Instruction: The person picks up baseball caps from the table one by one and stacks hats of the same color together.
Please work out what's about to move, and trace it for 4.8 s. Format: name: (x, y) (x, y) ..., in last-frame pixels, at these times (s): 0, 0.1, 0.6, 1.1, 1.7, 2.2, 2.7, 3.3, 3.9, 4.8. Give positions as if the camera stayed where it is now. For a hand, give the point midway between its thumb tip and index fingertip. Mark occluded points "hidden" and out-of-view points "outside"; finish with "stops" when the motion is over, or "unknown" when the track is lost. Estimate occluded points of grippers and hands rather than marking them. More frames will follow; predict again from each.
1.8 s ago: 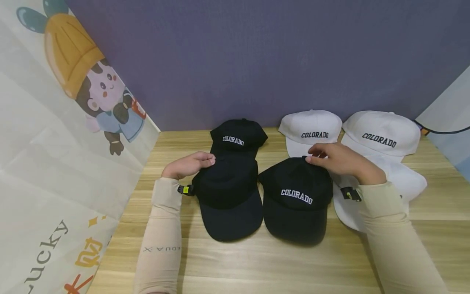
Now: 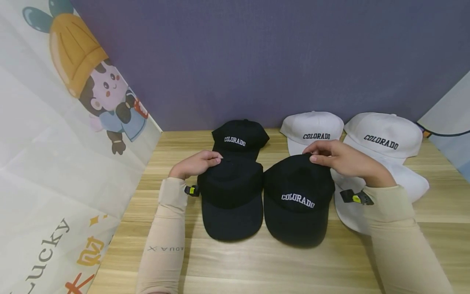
black COLORADO baseball cap: (297, 198) (297, 198) (298, 197) (297, 196) (298, 194) (297, 194) (293, 194) (282, 199) (273, 200) (262, 196)
left hand: (223, 164) (224, 163) (223, 162) (216, 166) (214, 169) (218, 168) (222, 166) (229, 165) (235, 166) (238, 162)
right hand: (311, 157) (311, 157) (312, 158) (313, 158) (314, 157) (313, 157) (311, 156) (299, 160) (289, 160) (278, 155)

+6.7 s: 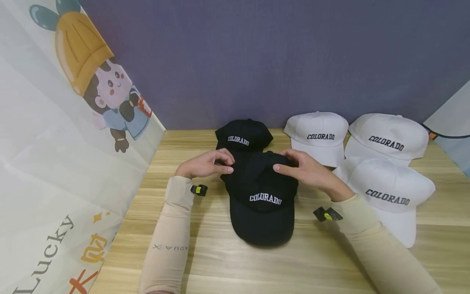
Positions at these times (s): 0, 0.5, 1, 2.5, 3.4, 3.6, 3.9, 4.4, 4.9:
black COLORADO baseball cap: (242, 139) (242, 139) (242, 139) (242, 139) (242, 141) (242, 141) (241, 140) (240, 136) (235, 133)
left hand: (233, 173) (231, 175) (228, 180) (234, 173) (230, 163) (230, 160) (228, 154) (223, 140) (213, 130)
right hand: (277, 166) (276, 164) (277, 168) (286, 168) stops

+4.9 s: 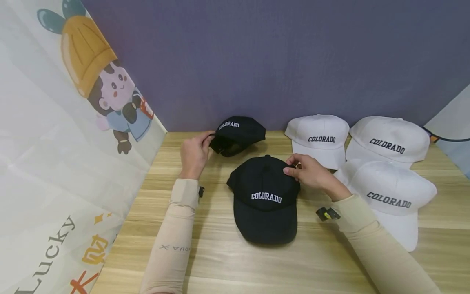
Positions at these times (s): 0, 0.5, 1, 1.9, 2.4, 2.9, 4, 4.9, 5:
black COLORADO baseball cap: (264, 198) (260, 198) (260, 200) (257, 192) (257, 190) (255, 197) stops
black COLORADO baseball cap: (236, 135) (232, 128) (228, 123) (229, 121) (237, 126) (246, 131) (256, 139) (262, 141) (262, 141)
left hand: (215, 132) (207, 125) (200, 118) (194, 112) (202, 115) (218, 119) (236, 128) (242, 132) (243, 133)
right hand: (288, 170) (288, 167) (287, 165) (283, 160) (283, 157) (285, 156) (285, 156) (288, 160) (289, 160)

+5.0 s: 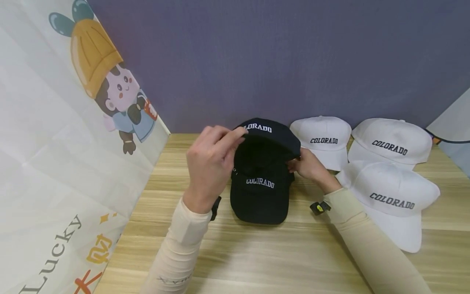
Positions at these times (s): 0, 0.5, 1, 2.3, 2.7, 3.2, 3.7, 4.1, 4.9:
black COLORADO baseball cap: (265, 141) (267, 144) (268, 147) (271, 155) (269, 159) (266, 165) (262, 170) (261, 173) (261, 177)
left hand: (247, 132) (255, 137) (260, 141) (272, 161) (274, 171) (268, 185) (261, 194) (259, 201) (267, 207)
right hand: (291, 161) (293, 162) (294, 161) (295, 142) (291, 145) (286, 149) (278, 153) (276, 158) (275, 162)

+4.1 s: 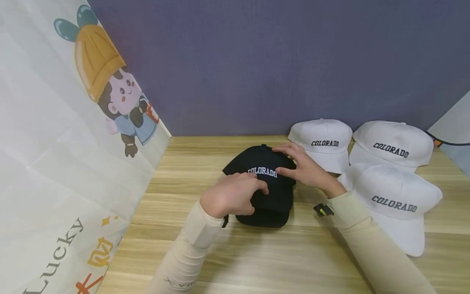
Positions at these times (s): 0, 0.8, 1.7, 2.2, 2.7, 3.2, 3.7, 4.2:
black COLORADO baseball cap: (261, 176) (262, 180) (261, 183) (260, 183) (259, 180) (251, 170) (245, 164) (239, 160)
left hand: (260, 203) (268, 209) (278, 209) (282, 207) (277, 202) (268, 192) (262, 184) (257, 177)
right hand: (277, 160) (276, 165) (275, 168) (274, 167) (277, 166) (279, 166) (283, 165) (292, 162)

